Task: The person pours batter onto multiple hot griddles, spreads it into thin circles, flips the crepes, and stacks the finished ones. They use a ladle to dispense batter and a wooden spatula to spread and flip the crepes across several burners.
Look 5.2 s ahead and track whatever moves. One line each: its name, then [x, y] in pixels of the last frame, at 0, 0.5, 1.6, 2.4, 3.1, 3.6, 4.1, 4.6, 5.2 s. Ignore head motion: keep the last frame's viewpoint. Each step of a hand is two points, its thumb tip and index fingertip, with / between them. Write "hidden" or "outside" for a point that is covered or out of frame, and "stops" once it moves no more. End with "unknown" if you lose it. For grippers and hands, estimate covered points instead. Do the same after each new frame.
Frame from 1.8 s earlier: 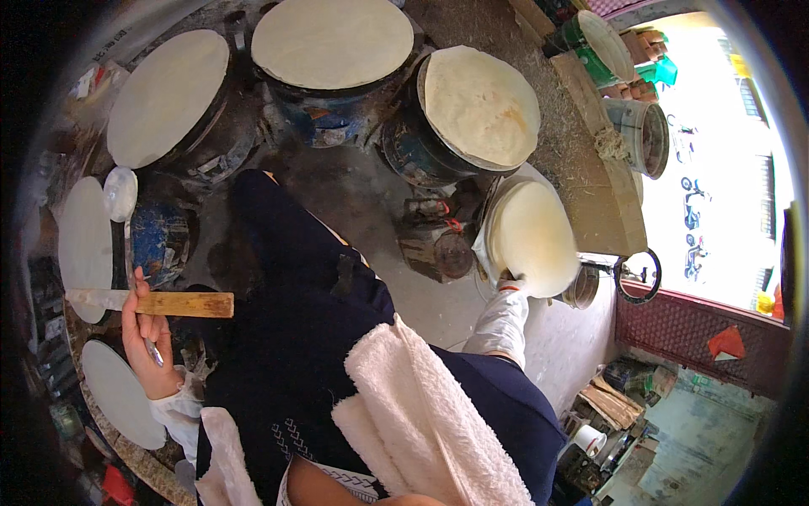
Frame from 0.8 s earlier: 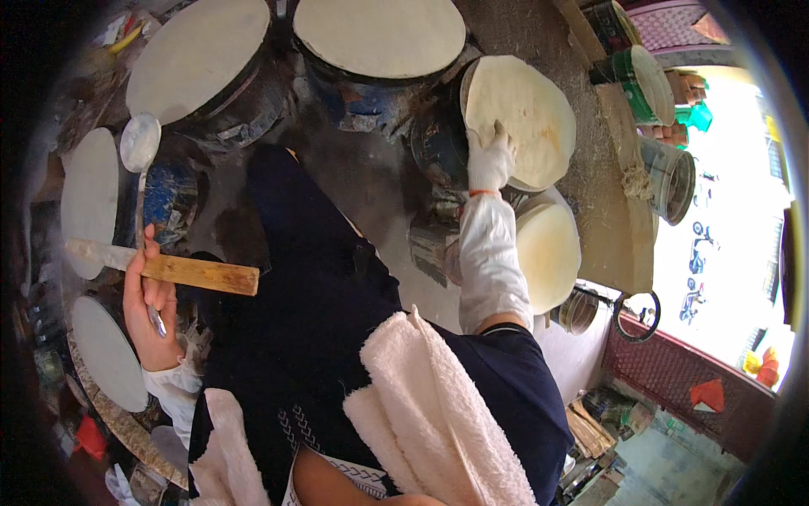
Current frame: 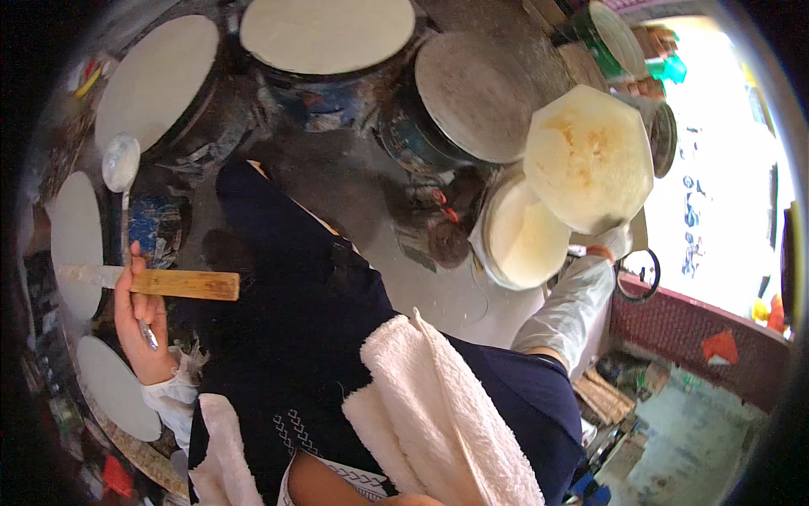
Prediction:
metal ladle: [125, 218] [132, 208] [122, 364] [288, 400] [276, 379] [246, 436] [236, 483] [47, 278] outside
long wooden spatula: [148, 281] [150, 277] [109, 348] [190, 379] [214, 392] [217, 413] [198, 450] [55, 168] [376, 10]
thin crepe with browned spots: [589, 159] [526, 230] hidden hidden hidden hidden hidden hidden [499, 128]
left hand: [124, 279]/[134, 250] [128, 272]/[133, 241] [128, 342]/[134, 334] [306, 391]/[314, 386] [288, 373]/[286, 366] [234, 404]/[228, 399] [248, 478]/[235, 468] [72, 316]/[76, 296] outside
right hand: [618, 213]/[614, 216] [528, 260]/[520, 256] [132, 299]/[112, 307] [173, 359]/[180, 370] [214, 393]/[222, 388] [221, 417]/[227, 419] [180, 398]/[180, 422] [94, 168]/[83, 159] [365, 27]/[377, 22]

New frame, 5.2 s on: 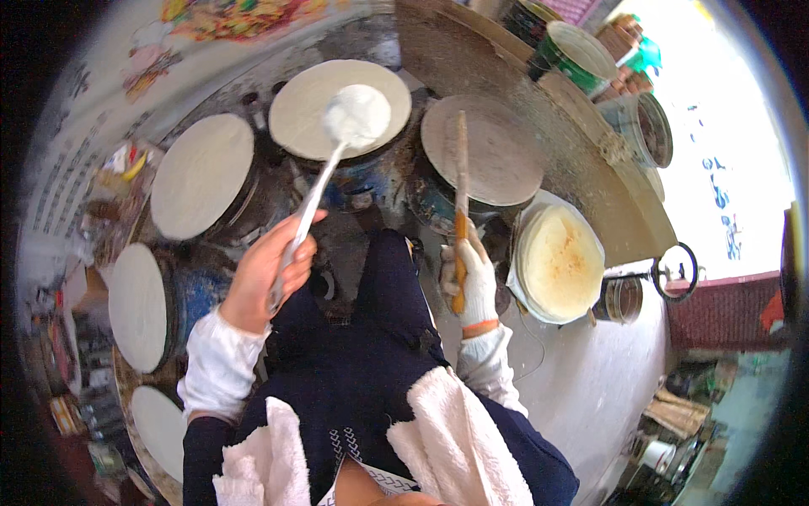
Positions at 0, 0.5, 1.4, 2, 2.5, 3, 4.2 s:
metal ladle: [327, 171] [504, 141] [424, 113] [298, 238] [290, 237] [287, 241] [286, 246]
long wooden spatula: [461, 209] [519, 195] [506, 147] [501, 155] [501, 144] [509, 144] [457, 130]
left hand: [293, 221]/[321, 217] [489, 165]/[485, 160] [410, 170]/[410, 176] [292, 295]/[294, 292] [291, 296]/[294, 292] [289, 298]/[292, 295] [291, 303]/[293, 300]
right hand: [462, 243]/[464, 221] [511, 223]/[520, 210] [494, 172]/[498, 165] [489, 177]/[497, 170] [495, 166]/[499, 160] [511, 170]/[512, 166] [487, 171]/[484, 157]

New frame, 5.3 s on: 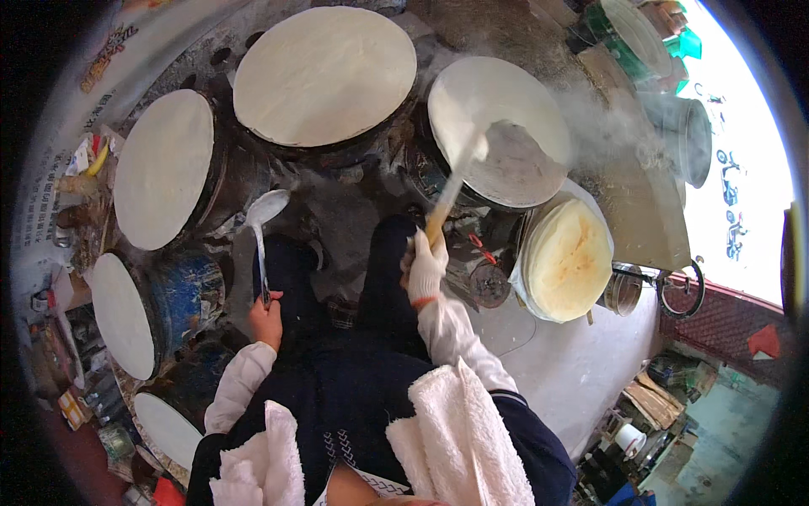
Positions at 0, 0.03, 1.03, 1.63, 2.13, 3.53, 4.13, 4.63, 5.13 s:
metal ladle: [259, 237] [257, 237] [258, 230] [284, 215] [280, 215] [421, 213] [393, 216] [397, 178] [460, 129]
long wooden spatula: [450, 194] [464, 194] [436, 171] [494, 210] [528, 210] [548, 178] [566, 174] [522, 187] [516, 184]
left hand: [274, 299]/[277, 294] [272, 300]/[276, 294] [271, 295]/[275, 290] [286, 283]/[290, 280] [285, 284]/[288, 282] [381, 299]/[387, 282] [358, 290]/[370, 273] [381, 229]/[390, 218] [459, 150]/[457, 154]
right hand: [419, 224]/[426, 212] [420, 226]/[427, 215] [427, 207]/[426, 200] [481, 262]/[491, 245] [517, 263]/[519, 250] [531, 207]/[544, 192] [535, 204]/[549, 189] [506, 236]/[520, 217] [510, 228]/[519, 211]

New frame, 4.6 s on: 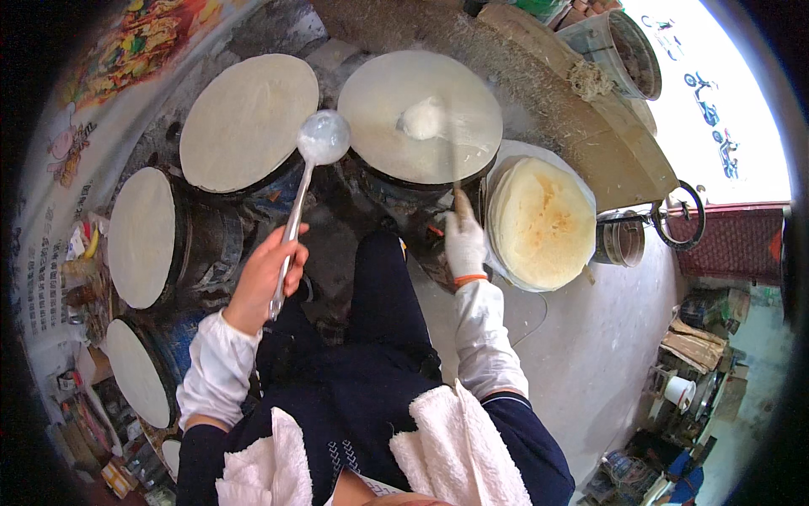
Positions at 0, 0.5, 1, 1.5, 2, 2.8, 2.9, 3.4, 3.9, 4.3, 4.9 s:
metal ladle: [301, 190] [358, 127] [330, 131] [261, 197] [219, 299] [157, 284] [157, 285] [155, 286] [155, 311] [171, 401] outside
long wooden spatula: [455, 162] [446, 161] [449, 130] [398, 181] [233, 340] [183, 320] [184, 319] [181, 325] [182, 347] [196, 416] outside
left hand: [296, 238]/[308, 227] [362, 146]/[365, 151] [324, 161]/[351, 162] [248, 231]/[277, 221] [230, 337]/[241, 319] [156, 310]/[169, 291] [156, 310]/[170, 291] [159, 317]/[170, 297] [166, 343]/[172, 324] [188, 415]/[189, 397] outside
right hand: [454, 216]/[464, 193] [453, 206]/[459, 187] [439, 186]/[448, 166] [416, 240]/[423, 214] [281, 333]/[279, 346] [406, 223]/[419, 210] [407, 226]/[419, 209] [409, 233]/[414, 209] [304, 212]/[306, 197] [206, 345]/[199, 333] [277, 496]/[264, 497]

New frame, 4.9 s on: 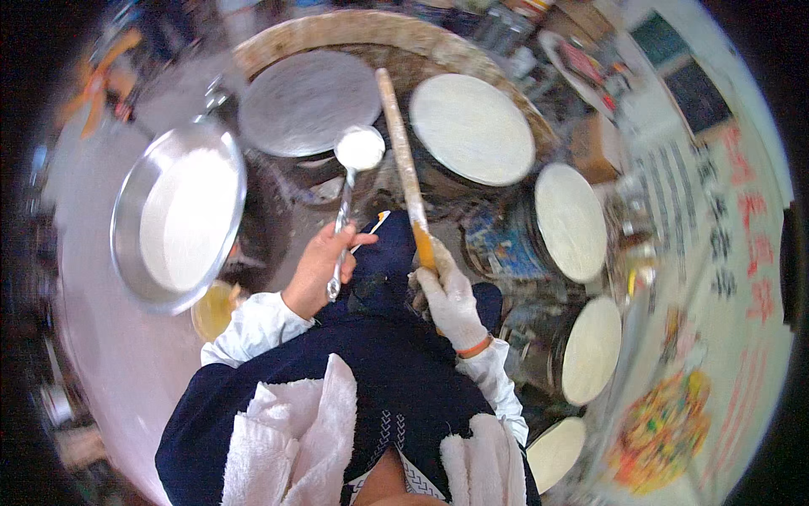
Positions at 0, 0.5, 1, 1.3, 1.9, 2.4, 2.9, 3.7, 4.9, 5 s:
metal ladle: [346, 196] [183, 255] [191, 250] [209, 258] [222, 251] [122, 192] [181, 177] [314, 70] [223, 242] [228, 239]
long wooden spatula: [408, 183] [317, 203] [251, 201] [228, 211] [226, 234] [159, 148] [272, 104] [379, 106] [357, 94] [337, 95]
left hand: [350, 227]/[356, 227] [200, 278]/[206, 278] [188, 273]/[191, 279] [195, 278]/[202, 285] [229, 265]/[239, 265] [135, 217]/[149, 205] [175, 201]/[191, 192] [304, 114]/[291, 98] [264, 273]/[259, 264] [267, 272]/[260, 262]
right hand: [421, 274]/[430, 239] [348, 241]/[340, 221] [273, 206]/[267, 197] [247, 204]/[245, 204] [220, 237]/[220, 237] [183, 182]/[169, 152] [294, 166]/[294, 139] [367, 139]/[370, 131] [351, 129]/[356, 119] [341, 124]/[345, 114]

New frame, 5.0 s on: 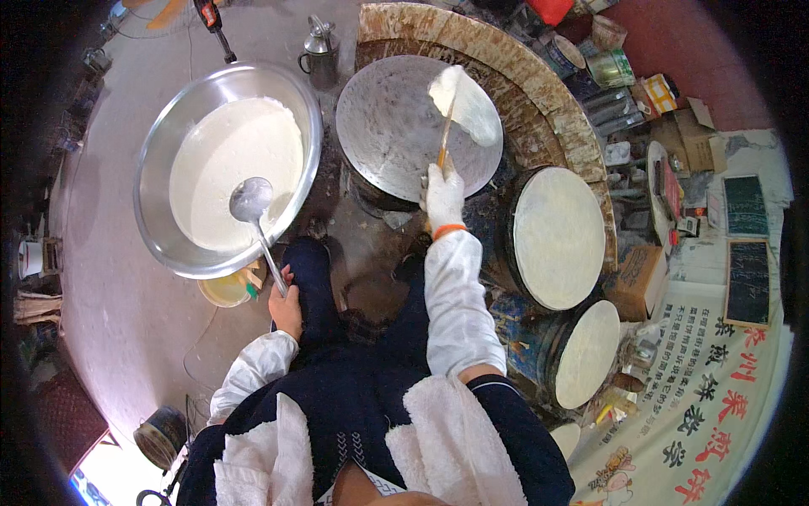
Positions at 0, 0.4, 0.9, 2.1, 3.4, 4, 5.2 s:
metal ladle: [260, 231] [260, 233] [250, 238] [253, 239] [247, 240] [245, 239] [254, 236]
long wooden spatula: [446, 133] [465, 126] [479, 114] [426, 86] [383, 196] [366, 166] [464, 207]
right hand: [436, 171]/[444, 158] [458, 160]/[462, 154] [478, 149]/[483, 141] [447, 125]/[451, 116] [364, 236]/[366, 227] [355, 190]/[351, 186] [464, 255]/[464, 238]

